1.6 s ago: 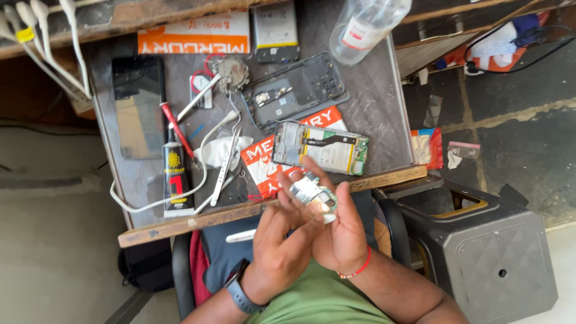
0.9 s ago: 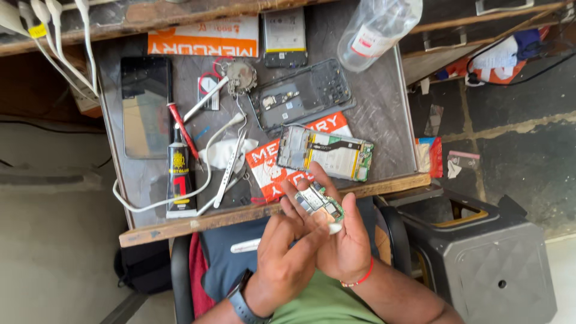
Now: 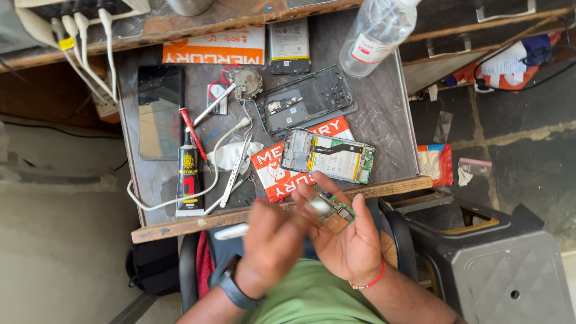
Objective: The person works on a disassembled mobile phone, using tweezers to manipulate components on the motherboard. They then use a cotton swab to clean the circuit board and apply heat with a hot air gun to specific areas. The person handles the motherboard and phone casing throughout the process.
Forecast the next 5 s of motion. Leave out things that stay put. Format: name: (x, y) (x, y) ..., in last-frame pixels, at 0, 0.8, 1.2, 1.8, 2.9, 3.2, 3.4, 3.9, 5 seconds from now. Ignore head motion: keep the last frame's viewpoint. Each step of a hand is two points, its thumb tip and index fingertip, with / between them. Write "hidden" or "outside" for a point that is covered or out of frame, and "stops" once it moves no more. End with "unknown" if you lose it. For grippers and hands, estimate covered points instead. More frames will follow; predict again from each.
green phone motherboard: (334, 212) (336, 213) (333, 214) (326, 216) (328, 210) (325, 204) (327, 207) (328, 204) (364, 168)
white toothbrush: (272, 221) (265, 217) (266, 221) (258, 215) (265, 209) (290, 232) (289, 232) (259, 208) (212, 155)
left hand: (303, 218)/(308, 211) (294, 219)/(302, 209) (295, 217)/(302, 210) (296, 225)/(304, 212) (295, 218)/(302, 212) (309, 247)/(313, 241) (304, 235)/(307, 232) (298, 236)/(300, 229) outside
right hand: (361, 195)/(317, 176) (369, 197)/(326, 171) (364, 198)/(321, 173) (365, 206)/(324, 173) (368, 196)/(322, 172) (368, 191)/(320, 166) (370, 191)/(320, 166) (367, 188)/(318, 163) (409, 175)/(376, 122)

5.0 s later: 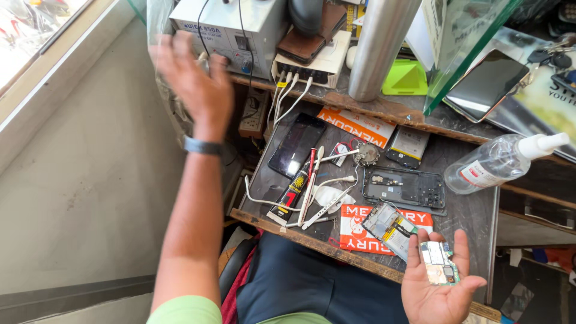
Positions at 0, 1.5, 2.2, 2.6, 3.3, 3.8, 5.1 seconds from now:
green phone motherboard: (439, 263) (483, 262) (479, 263) (471, 258) stops
hot air gun with plastic-wrapped handle: hidden (359, 288) (371, 283) (371, 283) (380, 288) (382, 287) (384, 279)
left hand: (215, 58)/(184, 35) (315, 315)/(332, 281) (330, 309)/(342, 274) (332, 308)/(346, 274) (335, 312)/(348, 277) (340, 312)/(352, 278) (346, 306)/(356, 270)
right hand: (484, 284)/(460, 232) (517, 269)/(472, 240) (505, 264)/(473, 243) (496, 260)/(465, 237) stops

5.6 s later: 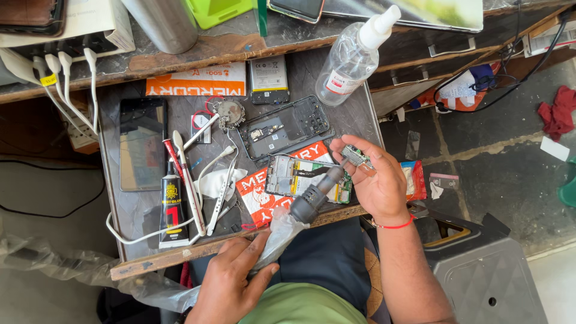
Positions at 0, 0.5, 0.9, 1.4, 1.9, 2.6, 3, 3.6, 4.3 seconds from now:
hot air gun with plastic-wrapped handle: (293, 220) (297, 227) (295, 223) (289, 219) (292, 220) (299, 221) (305, 227) stops

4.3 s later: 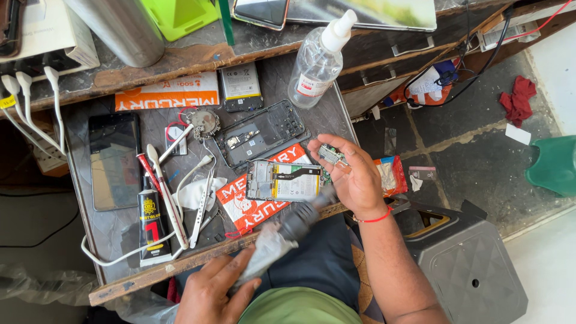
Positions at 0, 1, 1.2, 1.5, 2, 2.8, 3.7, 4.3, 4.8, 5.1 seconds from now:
hot air gun with plastic-wrapped handle: (284, 234) (269, 221) (270, 222) (273, 226) (291, 235) (288, 228) (284, 227) (282, 226) stops
left hand: (253, 283)/(248, 247) (247, 274)/(239, 240) (247, 275)/(239, 240) (248, 278)/(241, 243) (259, 286)/(255, 248) (259, 279)/(253, 242) (255, 278)/(252, 242) (256, 278)/(250, 241) (251, 278)/(244, 242) (252, 278)/(245, 242)
right hand: (350, 147)/(323, 138) (353, 147)/(325, 139) (357, 146)/(327, 137) stops

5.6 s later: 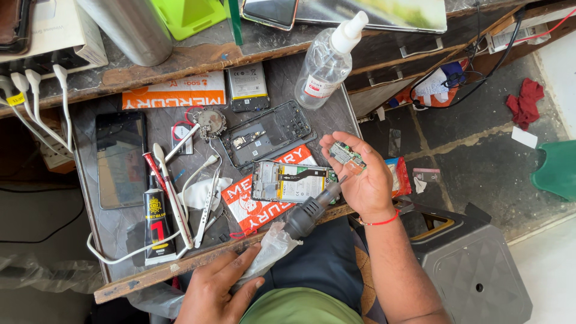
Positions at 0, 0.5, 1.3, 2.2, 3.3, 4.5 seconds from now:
green phone motherboard: (347, 157) (346, 157) (345, 158) (345, 158) (347, 150) (352, 169)
hot air gun with plastic-wrapped handle: (290, 231) (288, 231) (279, 224) (292, 237) (240, 215) (286, 252)
left hand: (259, 285)/(257, 248) (259, 284)/(257, 246) (254, 278)/(248, 241) (259, 288)/(256, 252) (220, 272)/(208, 242) (251, 301)/(249, 263)
right hand: (366, 146)/(338, 135) (362, 148)/(336, 137) (362, 151)/(335, 138) (361, 152)/(335, 139) (354, 153)/(356, 130) (371, 157)/(338, 136)

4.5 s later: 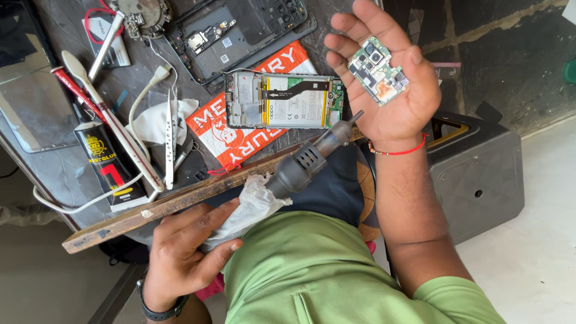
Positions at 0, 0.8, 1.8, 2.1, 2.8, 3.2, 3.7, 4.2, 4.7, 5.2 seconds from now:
green phone motherboard: (378, 71) (366, 77) stops
hot air gun with plastic-wrapped handle: (279, 186) (275, 177) (285, 181) (283, 179) (271, 165) (267, 166) (281, 167) (265, 168) (274, 173) (286, 181)
left hand: (239, 243)/(232, 202) (239, 239)/(229, 198) (246, 246)/(236, 203) (244, 242)/(235, 199) (240, 231)/(228, 193) (237, 229)/(222, 190) (245, 233)/(232, 192) (236, 232)/(223, 192) (238, 236)/(230, 197) (244, 243)/(238, 201)
right hand: (418, 51)/(361, 10) (391, 60)/(340, 31) (391, 55)/(344, 39) (394, 54)/(345, 36) (397, 52)/(349, 25) (398, 51)/(347, 24) (392, 53)/(341, 29) (396, 52)/(349, 25) (395, 52)/(349, 23) (392, 55)/(345, 26)

